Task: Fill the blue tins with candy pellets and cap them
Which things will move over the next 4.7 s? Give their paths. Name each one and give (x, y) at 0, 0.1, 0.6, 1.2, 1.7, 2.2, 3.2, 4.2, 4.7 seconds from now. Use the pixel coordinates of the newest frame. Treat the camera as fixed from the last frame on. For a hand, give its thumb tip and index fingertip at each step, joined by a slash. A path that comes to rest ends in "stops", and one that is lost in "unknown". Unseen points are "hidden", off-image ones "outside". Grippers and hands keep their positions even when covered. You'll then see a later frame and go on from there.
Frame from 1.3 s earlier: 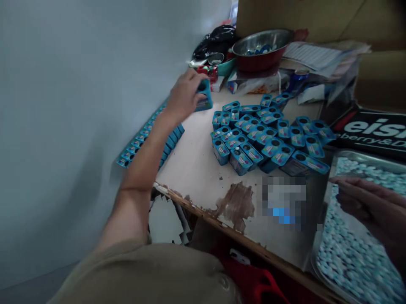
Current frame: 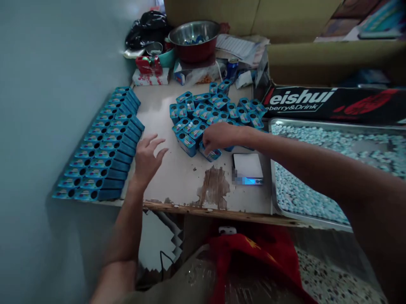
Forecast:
blue candy tin: (209, 150) (211, 152) (250, 158) (257, 153) (257, 153) (261, 153) (322, 137) (282, 141) (256, 156)
handful of pale candy pellets: hidden hidden hidden hidden hidden hidden (293, 151) (301, 153) (305, 155)
left hand: (166, 149)/(165, 143) (173, 156)/(171, 151) (245, 163)/(244, 154) (236, 166)/(234, 146) (230, 157)/(226, 147) (257, 158)/(253, 146) (304, 137)/(313, 140) (271, 144)/(263, 131) (251, 164)/(238, 146)
right hand: (207, 152)/(210, 152) (207, 151)/(211, 152) (248, 149)/(254, 155) (278, 145)/(279, 146) (271, 149)/(271, 147) (287, 145)/(290, 154) (303, 138)/(303, 139) unknown

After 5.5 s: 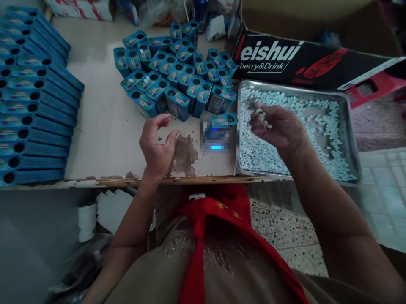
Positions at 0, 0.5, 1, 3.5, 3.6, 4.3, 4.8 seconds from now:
blue candy tin: (221, 125) (221, 125) (126, 56) (99, 50) (99, 50) hidden hidden
blue candy tin: (142, 103) (142, 103) (142, 103) (142, 103) (213, 126) (259, 115) (259, 117)
handful of pale candy pellets: hidden hidden hidden (277, 129) (282, 127) (298, 101) (311, 102)
left hand: (178, 129)/(169, 117) (204, 128)/(199, 112) (130, 74)/(122, 38) (202, 128)/(190, 108) (219, 132)/(212, 108) (264, 124)/(268, 109) (261, 127)/(265, 112)
right hand: (253, 109)/(258, 111) (252, 106)/(254, 108) (212, 108)/(207, 111) (275, 116)/(264, 129) (285, 115)/(288, 130) (317, 70)/(285, 80) (321, 87)/(313, 98)

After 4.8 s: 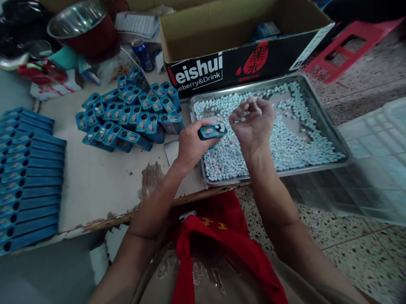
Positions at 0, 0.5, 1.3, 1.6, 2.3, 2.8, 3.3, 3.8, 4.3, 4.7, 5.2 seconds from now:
blue candy tin: (212, 132) (177, 147) stops
handful of pale candy pellets: (249, 106) (235, 140) (228, 144) (222, 145) hidden hidden hidden hidden hidden hidden hidden
left hand: (217, 141)/(213, 128) (183, 152)/(174, 140) (176, 161)/(166, 144) (156, 160)/(149, 151) (155, 158)/(151, 152) (157, 159)/(147, 150) (158, 161)/(148, 151) (163, 158)/(156, 148) (163, 159)/(156, 150) (156, 162)/(151, 151) (166, 159)/(159, 150)
right hand: (249, 91)/(248, 103) (227, 136)/(234, 131) (222, 140)/(225, 133) (217, 144)/(217, 138) (185, 141)/(189, 139) (177, 144)/(176, 135) (192, 138)/(184, 134) (226, 146)/(222, 146) (183, 139)/(185, 141) (189, 133)/(194, 133) (226, 157)/(224, 157)

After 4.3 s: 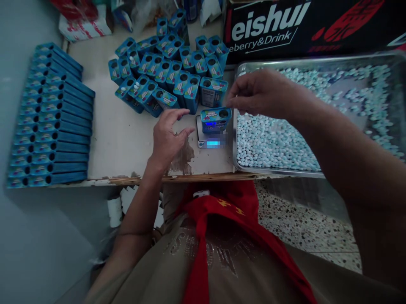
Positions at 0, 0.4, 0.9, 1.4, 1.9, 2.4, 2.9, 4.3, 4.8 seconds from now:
handful of pale candy pellets: hidden hidden (260, 137) (276, 132) (237, 99) (253, 111) (266, 121) hidden hidden
left hand: (195, 127)/(189, 114) (185, 128)/(182, 115) (198, 128)/(192, 115) (195, 126)/(189, 112) (187, 126)/(182, 114) (182, 129)/(179, 114) (194, 125)/(186, 112) (193, 130)/(190, 115) (206, 126)/(207, 102)
right hand: (225, 106)/(230, 109) (232, 102)/(236, 104) (259, 140)/(256, 140) (262, 127)/(275, 126) (220, 115)/(225, 109) (253, 103)/(257, 95) (251, 116)/(257, 115) (259, 129)/(261, 128) (265, 134)/(266, 128)

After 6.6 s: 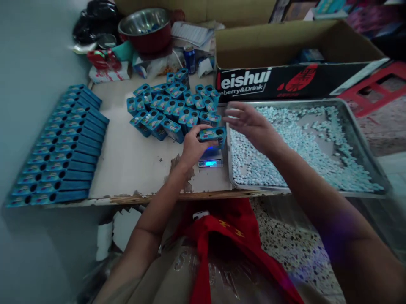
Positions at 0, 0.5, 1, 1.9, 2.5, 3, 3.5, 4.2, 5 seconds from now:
blue candy tin: (212, 137) (98, 86) (101, 111) hidden hidden hidden hidden hidden hidden
blue candy tin: (173, 130) (173, 130) (174, 135) (207, 141) (210, 140) (210, 140) (211, 140) (248, 128) (210, 139)
left hand: (219, 143)/(213, 129) (107, 81)/(94, 77) (110, 105)/(102, 108) unknown
right hand: (235, 129)/(227, 111) (230, 147)/(227, 146) (187, 129)/(176, 132) (200, 144)/(216, 138) (260, 154)/(261, 153) (279, 133)/(265, 140) (243, 131)/(246, 138) (257, 118)/(253, 130) (245, 132)/(247, 131)

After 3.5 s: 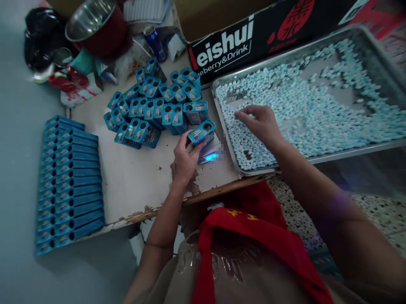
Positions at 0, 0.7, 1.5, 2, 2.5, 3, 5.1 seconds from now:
blue candy tin: (202, 134) (237, 108) (199, 134) (204, 135) (204, 135) (204, 135) hidden
blue candy tin: (147, 133) (147, 133) (147, 133) (147, 133) (147, 133) (147, 133) (166, 142)
left hand: (205, 140)/(194, 130) (233, 112)/(242, 110) (201, 143)/(183, 130) (158, 154)/(140, 147) (174, 159)/(165, 153) (190, 152)/(175, 141) unknown
right hand: (233, 113)/(238, 120) (244, 92)/(244, 107) (235, 113)/(238, 112) (229, 114)/(233, 113) (243, 115)/(246, 117) (241, 111)/(240, 116) (171, 137)/(179, 142)

